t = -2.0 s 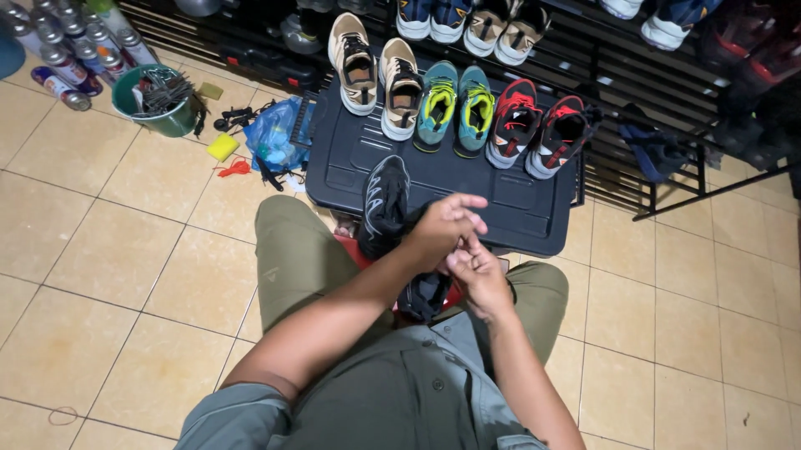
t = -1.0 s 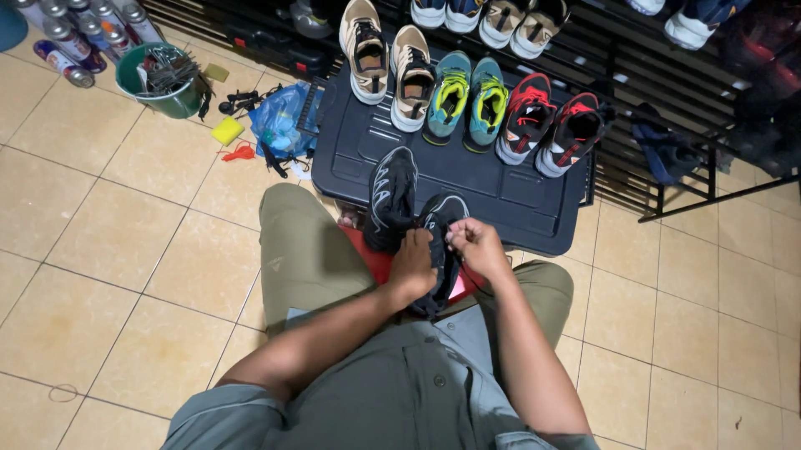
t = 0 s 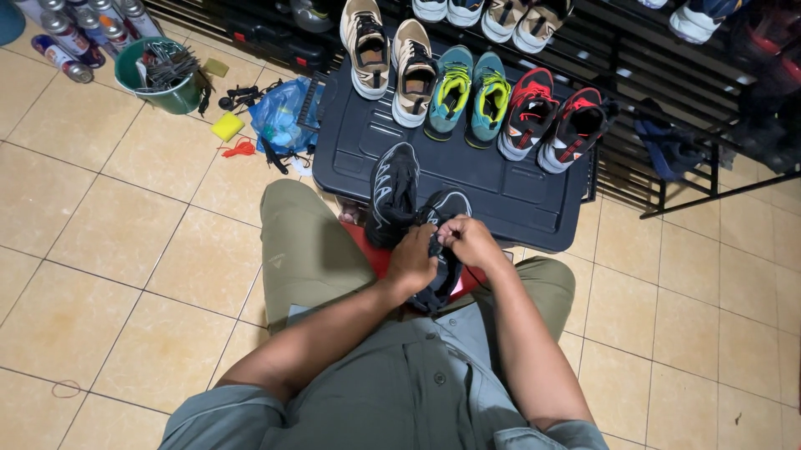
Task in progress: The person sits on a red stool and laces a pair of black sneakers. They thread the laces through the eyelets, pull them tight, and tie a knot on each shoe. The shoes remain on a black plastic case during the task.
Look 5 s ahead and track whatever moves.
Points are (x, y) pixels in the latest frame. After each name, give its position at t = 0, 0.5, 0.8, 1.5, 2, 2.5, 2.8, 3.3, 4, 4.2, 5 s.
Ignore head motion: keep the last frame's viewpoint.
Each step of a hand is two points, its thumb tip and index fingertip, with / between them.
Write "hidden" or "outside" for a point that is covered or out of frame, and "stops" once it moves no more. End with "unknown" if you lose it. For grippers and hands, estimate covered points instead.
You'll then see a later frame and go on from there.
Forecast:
black shoelace: (451, 247) (449, 243) (445, 243) (511, 257) (492, 267) (458, 260) stops
left hand: (434, 258)/(434, 228) (433, 248)/(436, 234) (431, 250)/(437, 232) (444, 258)/(443, 259) (440, 265)/(440, 270) (447, 269)/(444, 276) (449, 268)/(445, 276) (447, 269)/(444, 272) (440, 264)/(440, 267) (440, 264)/(442, 268) (432, 259)/(443, 257)
right hand: (443, 241)/(440, 239) (453, 238)/(453, 233) (441, 245)/(440, 243) (636, 243)/(639, 256) (529, 234)/(531, 222) (452, 251)/(449, 234) (450, 258)/(442, 241) (440, 252)/(439, 248) (444, 248)/(437, 253) (442, 245)/(435, 242) (461, 260)/(461, 261)

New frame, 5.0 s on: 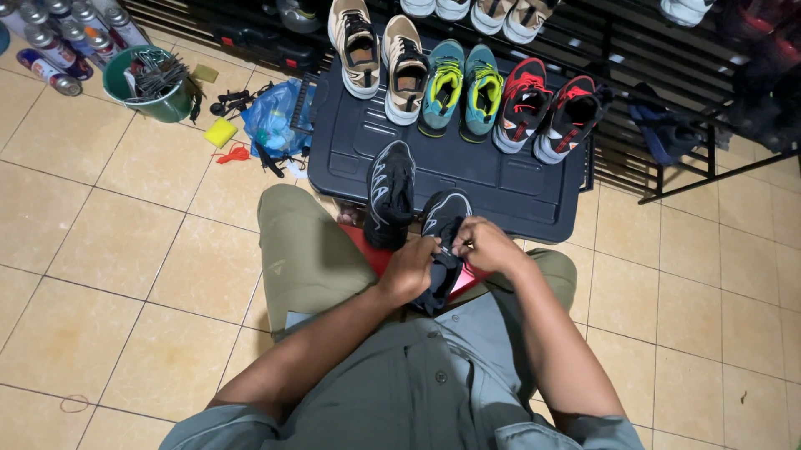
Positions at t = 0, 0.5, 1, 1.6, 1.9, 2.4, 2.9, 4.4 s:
black shoelace: (452, 252) (451, 253) (504, 267) (508, 272) (509, 269) (490, 262) (461, 257) (485, 282)
left hand: (428, 254)/(439, 251) (427, 256)/(435, 253) (431, 261)/(435, 260) (469, 284)/(470, 266) (468, 272)/(469, 269) (460, 280)/(439, 277) (455, 262)/(446, 258) (435, 303)/(435, 295)
right hand: (457, 253)/(458, 254) (452, 256)/(458, 256) (597, 255)/(596, 262) (602, 250)/(603, 246) (591, 250)/(590, 243) (526, 252)/(529, 242) (466, 259)/(462, 249) (522, 306)/(517, 308)

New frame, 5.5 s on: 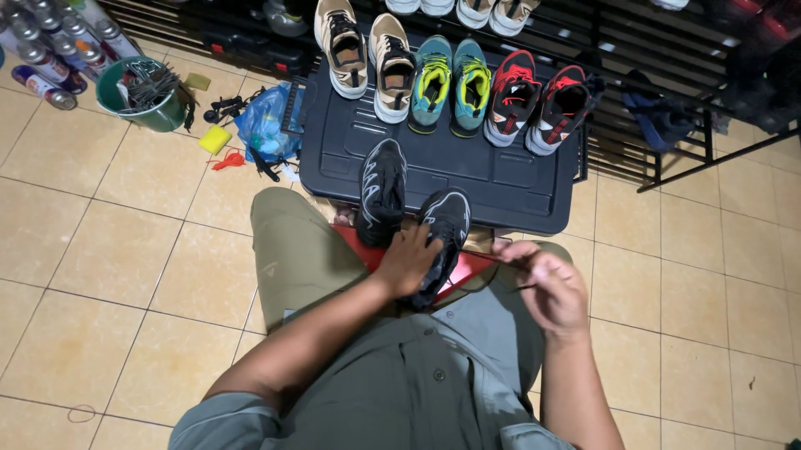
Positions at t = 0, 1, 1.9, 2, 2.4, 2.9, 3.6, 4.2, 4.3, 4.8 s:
black shoelace: (482, 260) (454, 254) (452, 253) stops
left hand: (420, 278)/(433, 248) (434, 252)/(436, 254) (435, 257)/(443, 251) (436, 258)/(444, 252) (431, 260)/(440, 253) (430, 267)/(436, 256) (439, 243)/(441, 221) (452, 254)/(449, 232) (440, 254)/(446, 238) (428, 263)/(439, 256)
right hand: (538, 271)/(531, 286) (455, 251)/(455, 247) (459, 256)/(460, 255) (456, 255)/(458, 255) (453, 250)/(448, 245) (449, 251)/(451, 240) (444, 253)/(447, 240) (446, 256)/(445, 246) stops

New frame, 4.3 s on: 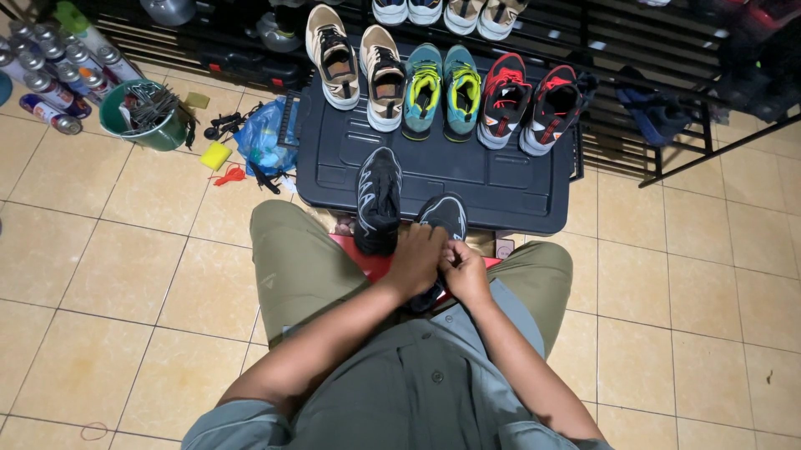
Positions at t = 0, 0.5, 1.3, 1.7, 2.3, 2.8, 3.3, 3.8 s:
black shoelace: (444, 256) (443, 257) (442, 254) (438, 250) (475, 216) (432, 243) (423, 250) (421, 241)
left hand: (436, 258)/(440, 242) (424, 267)/(434, 259) (428, 256)/(431, 263) (432, 262)/(431, 267) (429, 272)/(432, 253) (414, 261)/(421, 257) (420, 265)/(423, 261) (410, 255)/(413, 235)
right hand: (441, 260)/(441, 249) (443, 258)/(441, 252) (444, 254)/(442, 241) (433, 249)/(431, 247) (545, 137)/(540, 140) (433, 237)/(425, 229) (424, 251)/(417, 242) (428, 244)/(415, 228)

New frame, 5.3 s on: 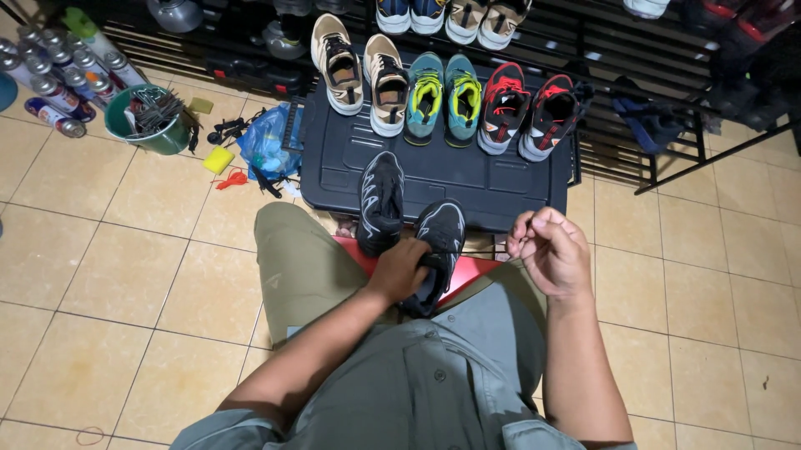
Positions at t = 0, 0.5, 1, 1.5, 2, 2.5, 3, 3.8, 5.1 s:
black shoelace: (479, 254) (461, 251) (448, 269) (450, 267) (450, 266) (450, 265) (452, 265) (484, 262) (421, 256)
left hand: (426, 268)/(429, 251) (465, 238)/(466, 240) (448, 248)/(447, 253) (437, 262)/(437, 269) (438, 267)/(440, 266) (436, 270)/(438, 268) (437, 270)/(442, 271) (424, 272)/(425, 249) (420, 259)/(419, 255)
right hand: (539, 224)/(538, 236) (467, 246)/(469, 248) (449, 282)/(451, 274) (455, 265)/(456, 274) (452, 266)/(455, 274) (455, 264)/(454, 272) (460, 264)/(455, 268) (533, 271)/(532, 274) (426, 255)/(427, 254)

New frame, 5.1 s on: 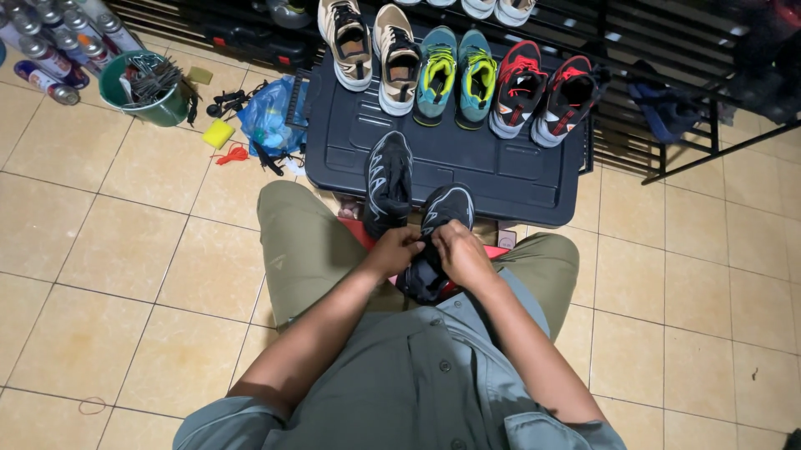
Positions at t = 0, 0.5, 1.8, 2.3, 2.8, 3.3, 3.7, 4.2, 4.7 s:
black shoelace: (428, 243) (426, 240) (434, 242) (440, 237) (439, 237) (437, 235) (434, 237) (435, 242) (459, 227)
left hand: (427, 245)/(426, 240) (422, 236)/(423, 239) (335, 188)/(340, 188) (422, 269)/(434, 242) (428, 258)/(429, 242) (429, 251)/(427, 241) (429, 253)/(429, 232) (426, 249)/(426, 242) (466, 235)/(463, 231)
right hand: (434, 242)/(435, 240) (431, 246)/(432, 247) (505, 287)/(507, 271) (435, 275)/(444, 250) (439, 253)/(446, 252) (443, 255)/(451, 255) (442, 254)/(450, 251) (446, 257)/(460, 261) (469, 212)/(464, 204)

